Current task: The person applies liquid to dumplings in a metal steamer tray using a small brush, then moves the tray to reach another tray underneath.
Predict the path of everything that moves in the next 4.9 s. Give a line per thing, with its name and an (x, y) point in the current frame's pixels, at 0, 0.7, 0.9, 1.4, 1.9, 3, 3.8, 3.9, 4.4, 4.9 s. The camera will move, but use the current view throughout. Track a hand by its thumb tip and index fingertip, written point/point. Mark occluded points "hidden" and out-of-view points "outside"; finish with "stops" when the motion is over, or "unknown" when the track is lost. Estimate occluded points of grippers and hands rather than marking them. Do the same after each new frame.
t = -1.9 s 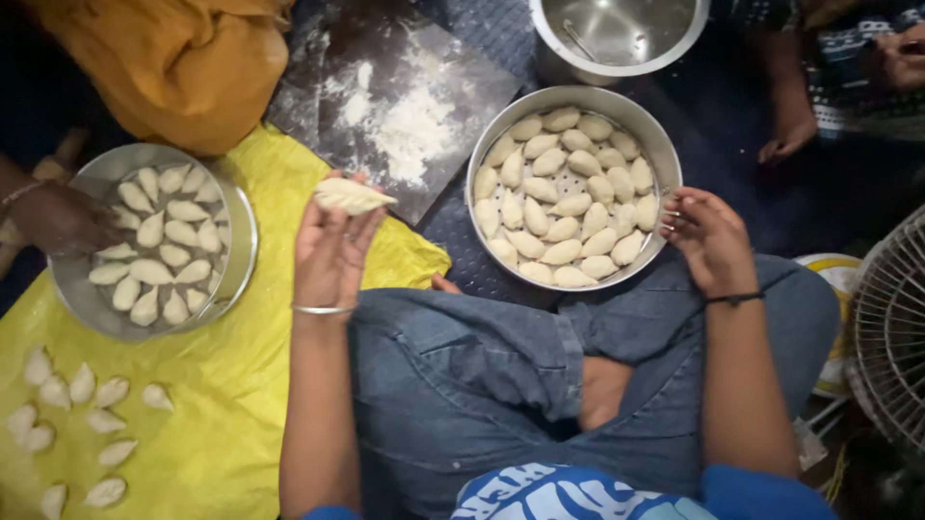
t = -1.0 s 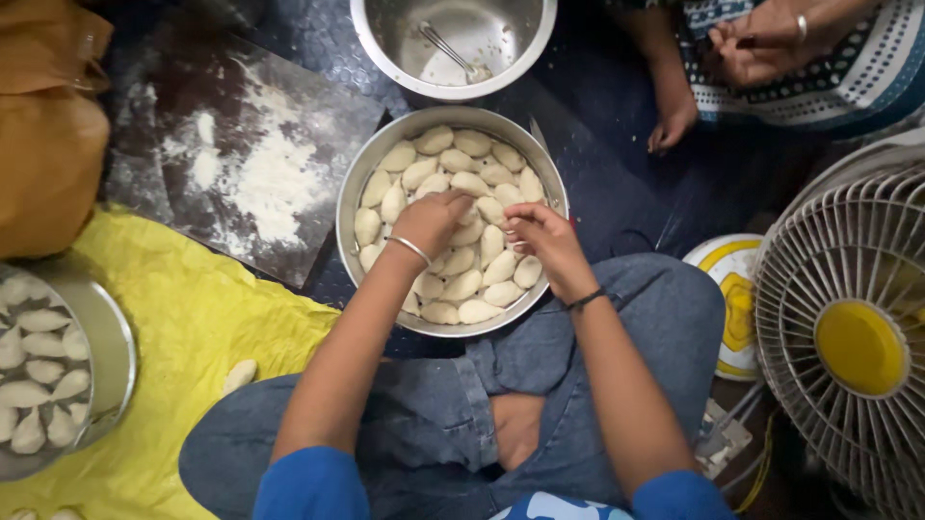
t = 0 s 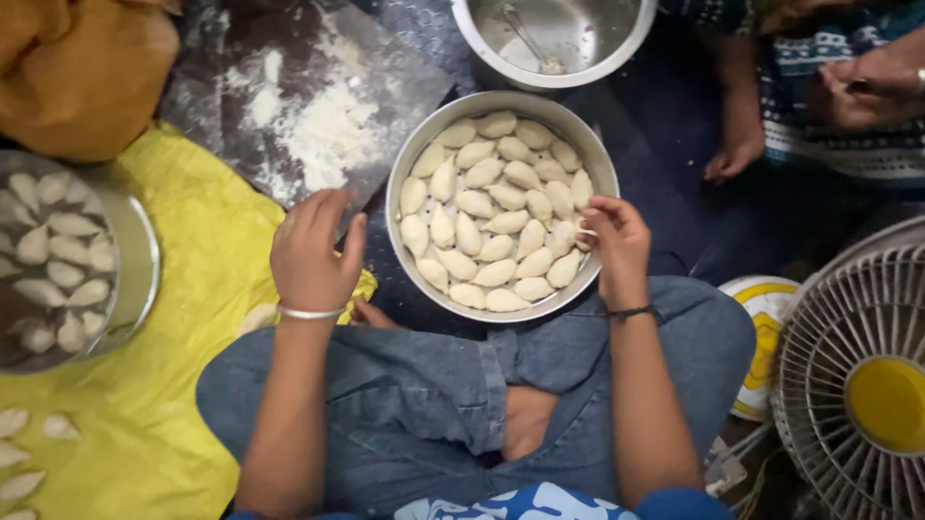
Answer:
small metal pail with wire handle: hidden outside outside outside outside (683, 193) stops
yellow basting brush: hidden hidden hidden hidden outside (667, 211) (679, 197) (686, 197) (736, 198) (750, 201)
left hand: (358, 222)/(349, 199) (374, 240)/(351, 212) (392, 248)/(356, 215) (401, 256)/(376, 237) (401, 256)/(376, 232) (387, 238)/(369, 217) (390, 247)/(371, 229) (391, 246)/(370, 226) (379, 249)/(362, 225) (365, 249)/(352, 231)
right hand: (591, 213)/(592, 202) (533, 250)/(536, 237) (444, 132)/(441, 128) outside outside (708, 225)/(703, 236) (690, 204)/(690, 193) (694, 205)/(697, 197) (767, 209)/(765, 206) (800, 219)/(790, 222)

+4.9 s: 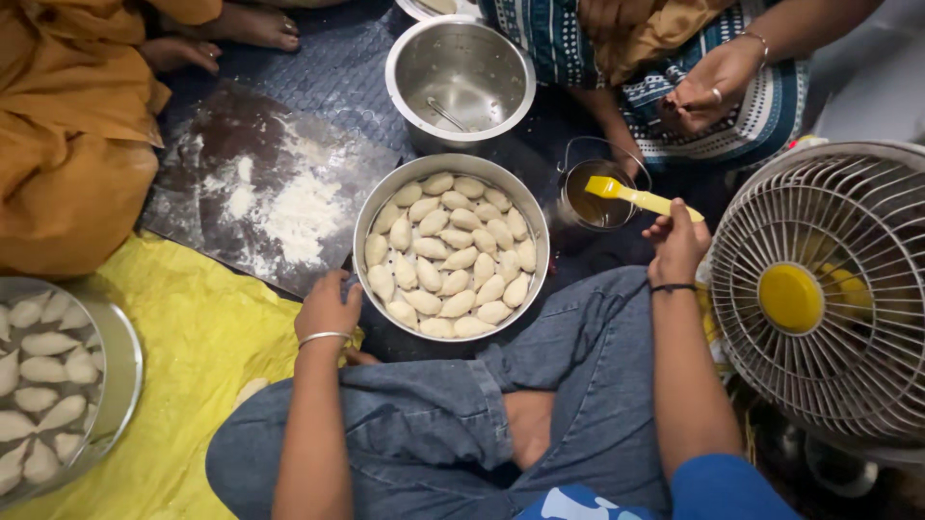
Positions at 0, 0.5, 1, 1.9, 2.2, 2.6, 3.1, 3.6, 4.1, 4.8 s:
yellow basting brush: (642, 199) (643, 196) (646, 194) (633, 211) (635, 210) (643, 207) (677, 212) (536, 223) (378, 243) (387, 229)
right hand: (677, 203)/(671, 208) (682, 201)/(676, 202) (674, 193)/(670, 189) (658, 197)/(652, 197) (664, 199)/(656, 198) (683, 198)/(671, 199) (713, 199)/(705, 203) (564, 209)/(555, 209) (381, 237)/(384, 232) (394, 228)/(394, 223)

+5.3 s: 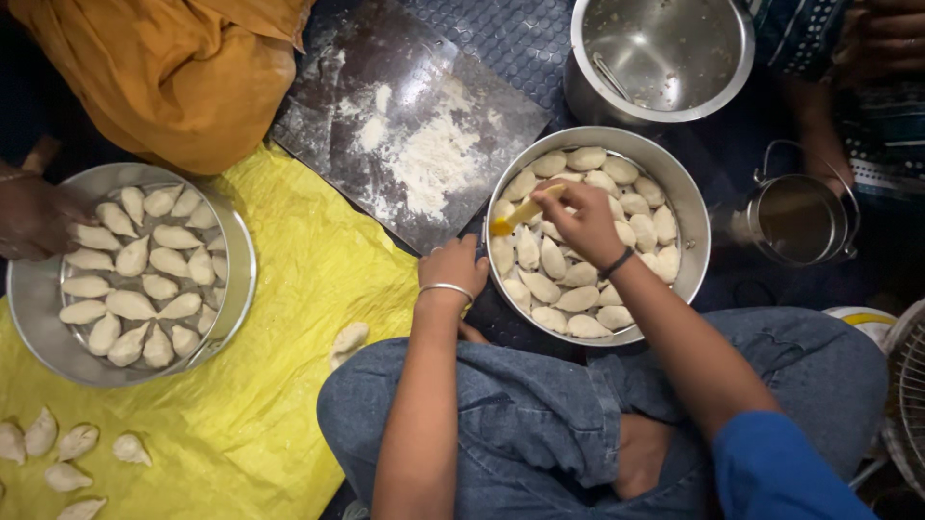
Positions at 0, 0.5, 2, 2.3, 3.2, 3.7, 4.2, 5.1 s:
yellow basting brush: (526, 209) (550, 172) (841, 176) (802, 217) (834, 238) (632, 166) (587, 166) (669, 169)
right hand: (538, 194)/(536, 190) (570, 155)/(565, 164) (898, 181)/(883, 180) (818, 202)/(821, 204) (869, 226)/(856, 227) (671, 166)/(657, 162) (609, 165)/(604, 160) (694, 172)/(689, 169)

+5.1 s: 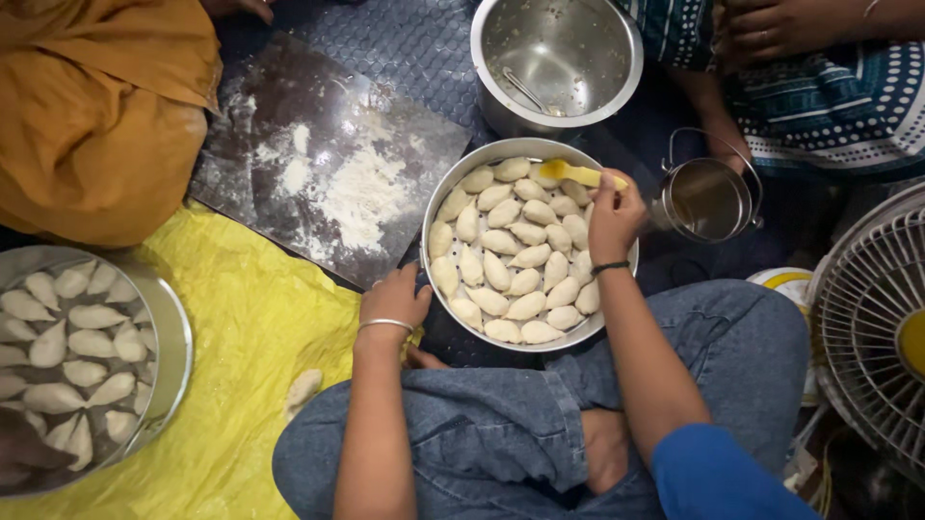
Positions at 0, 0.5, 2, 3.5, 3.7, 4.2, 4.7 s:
yellow basting brush: (581, 175) (585, 182) (607, 235) (612, 310) (595, 331) (710, 207) (733, 231)
right hand: (603, 175)/(599, 173) (614, 184)/(611, 180) (621, 268)/(610, 254) (624, 326)/(619, 311) (613, 348)/(605, 331) (722, 206)/(720, 199) (765, 231)/(751, 223)

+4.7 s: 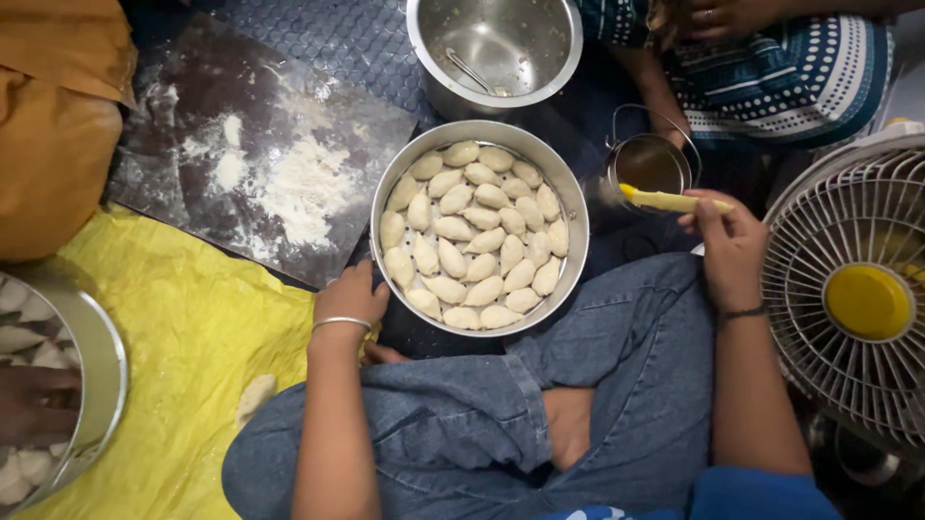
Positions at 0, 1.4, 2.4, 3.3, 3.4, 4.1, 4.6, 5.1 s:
yellow basting brush: (673, 202) (567, 288) (545, 295) (661, 173) (667, 179) (655, 210) (507, 300) (502, 311)
right hand: (702, 200)/(690, 193) (581, 284)/(577, 280) (570, 283)/(562, 283) (675, 165)/(672, 165) (690, 168)/(686, 169) (681, 219)/(678, 213) (534, 285)/(526, 283) (523, 295)/(520, 291)

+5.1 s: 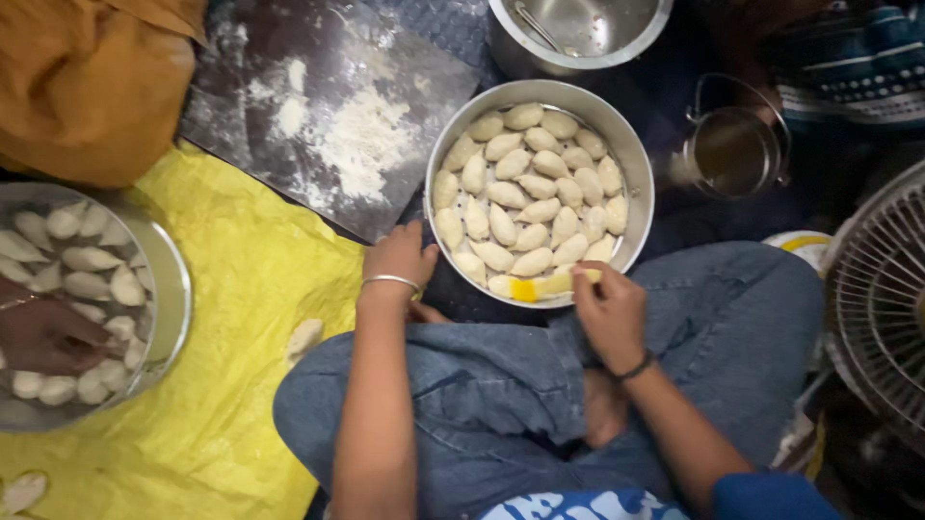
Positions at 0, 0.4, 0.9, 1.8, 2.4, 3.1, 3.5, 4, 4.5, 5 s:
yellow basting brush: (555, 285) (512, 270) (507, 258) (757, 156) (757, 165) (732, 189) (558, 236) (536, 247) (574, 258) (553, 270)
right hand: (579, 270)/(577, 267) (532, 249)/(529, 251) (531, 253)/(530, 252) (779, 161)/(772, 155) (792, 162)/(784, 157) (757, 201)/(753, 193) (600, 226)/(586, 222) (567, 243)/(559, 237) (600, 256)/(595, 252) (588, 266)/(581, 258)

